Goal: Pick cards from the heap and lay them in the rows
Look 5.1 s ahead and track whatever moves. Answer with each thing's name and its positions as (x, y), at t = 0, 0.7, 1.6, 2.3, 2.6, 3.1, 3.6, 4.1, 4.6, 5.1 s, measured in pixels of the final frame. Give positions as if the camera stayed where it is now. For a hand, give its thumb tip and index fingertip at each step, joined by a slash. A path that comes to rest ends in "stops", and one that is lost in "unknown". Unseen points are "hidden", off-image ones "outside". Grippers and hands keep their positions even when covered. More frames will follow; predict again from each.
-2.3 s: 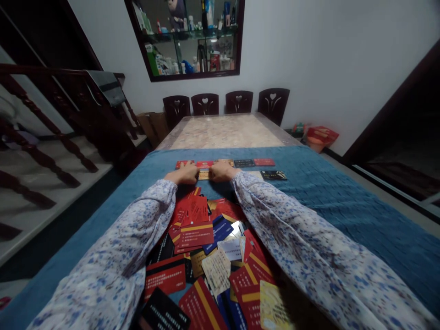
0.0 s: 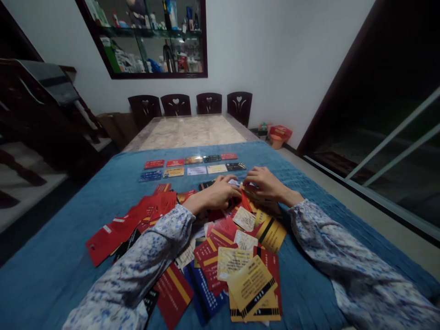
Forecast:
red card: (235, 199) (241, 194) (241, 187) (241, 184) (240, 185) (238, 183) (236, 178) (217, 175) (186, 169) (163, 165)
left hand: (225, 201)/(240, 203) (231, 201)/(234, 198) (227, 188)/(235, 191) (225, 186)/(238, 180) (226, 189)/(237, 180) (224, 186)/(235, 176) (224, 184)/(231, 171) (205, 182)/(210, 171) (173, 177)/(181, 168) (153, 172)/(159, 165)
right hand: (245, 186)/(244, 188) (242, 203)/(242, 195) (250, 188)/(245, 190) (249, 186)/(243, 178) (248, 186)/(241, 180) (245, 190)/(240, 176) (242, 183)/(240, 170) (224, 182)/(221, 168) (196, 175)/(193, 167) (173, 168)/(173, 164)

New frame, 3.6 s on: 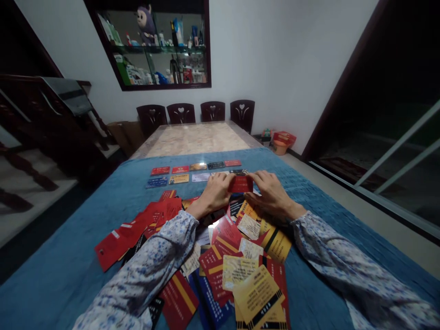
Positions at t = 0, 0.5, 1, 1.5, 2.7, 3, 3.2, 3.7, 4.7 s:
red card: (241, 184) (221, 181) (190, 175) (167, 171) (159, 173) (160, 172) (160, 173) (160, 173) hidden
left hand: (228, 191)/(235, 178) (210, 188)/(215, 178) (179, 183)/(186, 174) (159, 178)/(166, 171) (152, 180)/(156, 178) (152, 180)/(158, 178) (154, 180)/(158, 178) (153, 180)/(158, 178) (167, 171)/(169, 174)
right hand: (246, 190)/(244, 177) (228, 188)/(226, 175) (201, 181)/(198, 173) (179, 175)/(179, 170) (169, 177)/(169, 173) (169, 177)/(169, 173) (169, 177)/(169, 173) (169, 178)/(170, 173) (187, 167)/(185, 169)

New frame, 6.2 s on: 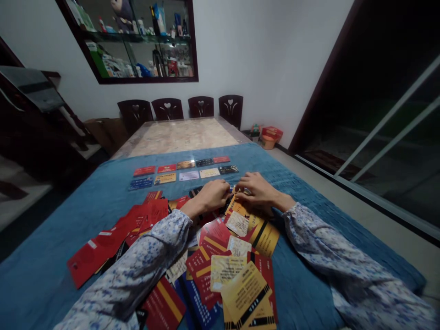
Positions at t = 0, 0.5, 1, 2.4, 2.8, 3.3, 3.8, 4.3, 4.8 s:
orange-yellow card: (237, 204) (237, 205) (238, 201) (239, 195) (240, 192) (239, 190) (236, 187) (221, 181) (186, 176)
left hand: (230, 194)/(226, 198) (227, 196)/(227, 200) (223, 195)/(227, 199) (234, 200)/(229, 197) (232, 198)/(233, 193) (232, 200)/(235, 186) (230, 194)/(231, 184) (212, 189)/(214, 178) (180, 186)/(184, 173)
right hand: (234, 195)/(236, 195) (235, 202)/(237, 196) (238, 202)/(234, 194) (242, 188)/(242, 188) (244, 184)/(244, 186) (244, 182)/(245, 187) (241, 187)/(239, 180) (230, 187)/(225, 174) (200, 182)/(198, 173)

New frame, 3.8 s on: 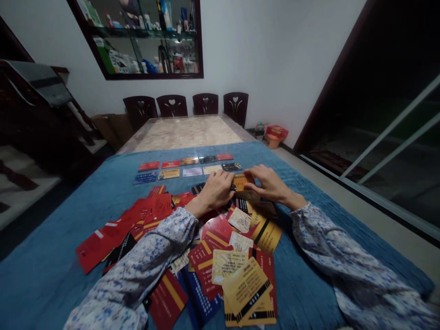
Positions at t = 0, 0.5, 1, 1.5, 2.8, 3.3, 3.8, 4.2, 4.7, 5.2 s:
orange-yellow card: (240, 183) (225, 177) (191, 171) (170, 172) stops
left hand: (233, 191)/(234, 181) (215, 185)/(218, 174) (183, 181)/(188, 169) (162, 181)/(167, 174) (159, 182)/(162, 180) (159, 181)/(162, 180) (158, 181)/(163, 178) (166, 174)/(169, 171) (192, 180)/(194, 180) (216, 189)/(216, 192)
right hand: (244, 184)/(242, 177) (233, 184)/(229, 171) (204, 178)/(202, 169) (182, 178)/(182, 171) (178, 179)/(179, 177) (180, 182)/(179, 174) (180, 173)/(178, 168) (195, 160)/(193, 162) (218, 172)/(217, 175) (237, 192)/(220, 186)

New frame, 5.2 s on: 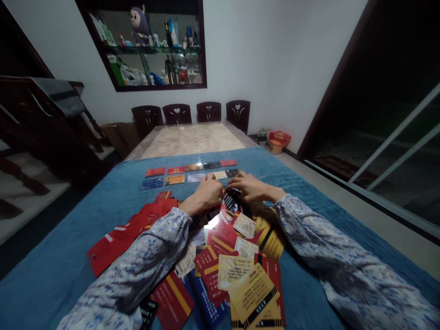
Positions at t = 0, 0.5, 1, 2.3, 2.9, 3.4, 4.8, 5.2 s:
black card with white text: (232, 197) (233, 197) (236, 192) (236, 181) (238, 178) (232, 180) (230, 185) (229, 182)
left hand: (221, 194)/(220, 197) (226, 196)/(226, 199) (236, 200)/(230, 196) (227, 184)/(228, 191) (223, 181)/(228, 181) (227, 186)/(230, 184) (215, 186)/(222, 180) (218, 186)/(222, 177)
right hand: (241, 197)/(224, 192) (240, 200)/(225, 193) (243, 195)/(232, 189) (242, 182)/(241, 183) (240, 174)/(235, 172) (234, 182)/(232, 181) (238, 192)/(232, 177) (238, 189)/(231, 174)

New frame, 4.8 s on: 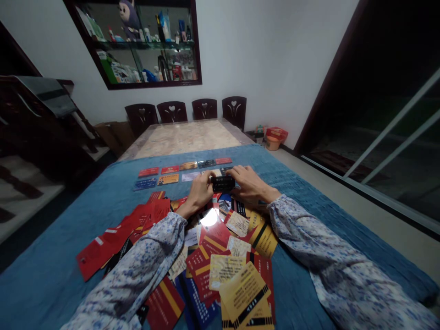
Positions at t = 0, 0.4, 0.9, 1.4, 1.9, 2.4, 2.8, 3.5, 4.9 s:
black card with white text: (223, 183) (222, 180) (222, 174) (211, 163) (208, 161) stops
left hand: (209, 185)/(216, 179) (211, 185)/(215, 175) (213, 184)/(215, 173) (204, 173)/(205, 165) (200, 168)/(202, 163) (199, 170)/(202, 167) (200, 170)/(202, 167) (200, 169)/(203, 165) (231, 190)/(238, 188)
right hand: (232, 190)/(226, 176) (232, 187)/(225, 172) (230, 181)/(223, 167) (221, 169)/(215, 160) (216, 164)/(212, 160) (215, 167)/(211, 163) (215, 167)/(210, 163) (216, 167)/(211, 163) (239, 174)/(239, 177)

